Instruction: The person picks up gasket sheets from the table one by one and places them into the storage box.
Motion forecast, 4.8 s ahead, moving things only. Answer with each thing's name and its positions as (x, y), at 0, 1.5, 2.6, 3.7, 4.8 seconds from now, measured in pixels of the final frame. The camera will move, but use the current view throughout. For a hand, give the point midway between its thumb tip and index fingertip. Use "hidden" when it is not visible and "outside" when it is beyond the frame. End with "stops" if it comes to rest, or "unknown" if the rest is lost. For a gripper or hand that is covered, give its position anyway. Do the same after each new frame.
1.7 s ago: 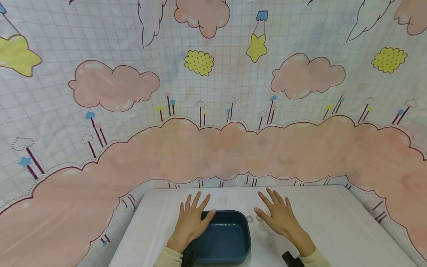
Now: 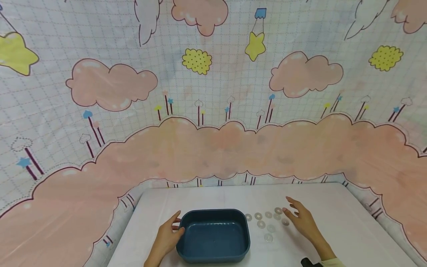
silver ring gasket: (285, 221) (286, 221) (285, 223) (265, 212) (237, 211)
right hand: (281, 202) (281, 219) (281, 220) (262, 209) (234, 208)

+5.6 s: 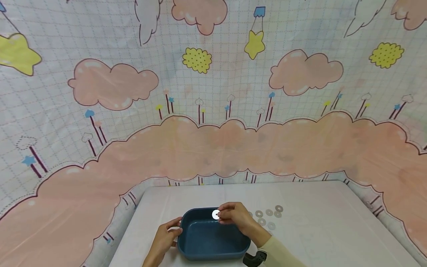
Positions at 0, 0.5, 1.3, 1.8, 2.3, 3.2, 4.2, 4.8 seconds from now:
silver ring gasket: (216, 214) (205, 217) (198, 224) (193, 231) stops
right hand: (213, 212) (202, 215) (194, 221) (195, 221) (206, 214) (234, 202) (263, 199) (272, 198)

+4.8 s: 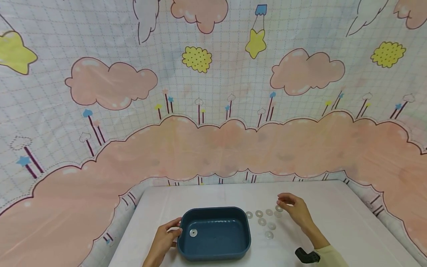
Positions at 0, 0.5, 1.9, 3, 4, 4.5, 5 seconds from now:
silver ring gasket: (279, 208) (279, 208) (279, 209) (283, 208) (279, 208) (272, 207) (263, 205)
right hand: (273, 199) (276, 202) (275, 208) (279, 206) (276, 205) (268, 204) (259, 202)

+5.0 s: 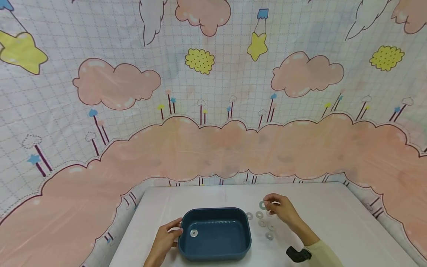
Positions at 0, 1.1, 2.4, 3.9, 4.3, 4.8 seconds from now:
silver ring gasket: (264, 205) (242, 205) (216, 214) (208, 225) (206, 229) (206, 229)
right hand: (260, 202) (239, 202) (213, 211) (204, 221) (207, 220) (213, 216)

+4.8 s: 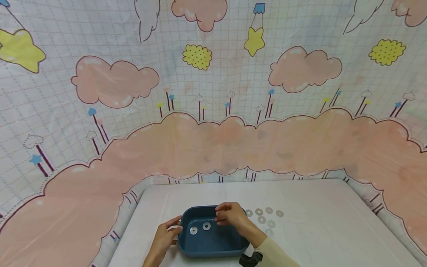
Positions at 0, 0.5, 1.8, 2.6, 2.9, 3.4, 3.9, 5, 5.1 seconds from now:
right hand: (211, 212) (221, 205) (254, 196) (268, 199) (272, 200) (275, 204) (277, 208) (275, 213) (274, 213)

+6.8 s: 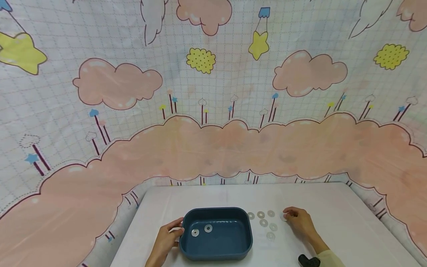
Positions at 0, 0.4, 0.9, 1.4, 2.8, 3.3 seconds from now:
silver ring gasket: (285, 217) (283, 215) (279, 212) (273, 211) (254, 209) (243, 209)
right hand: (280, 215) (278, 212) (274, 209) (270, 208) (250, 206) (239, 206)

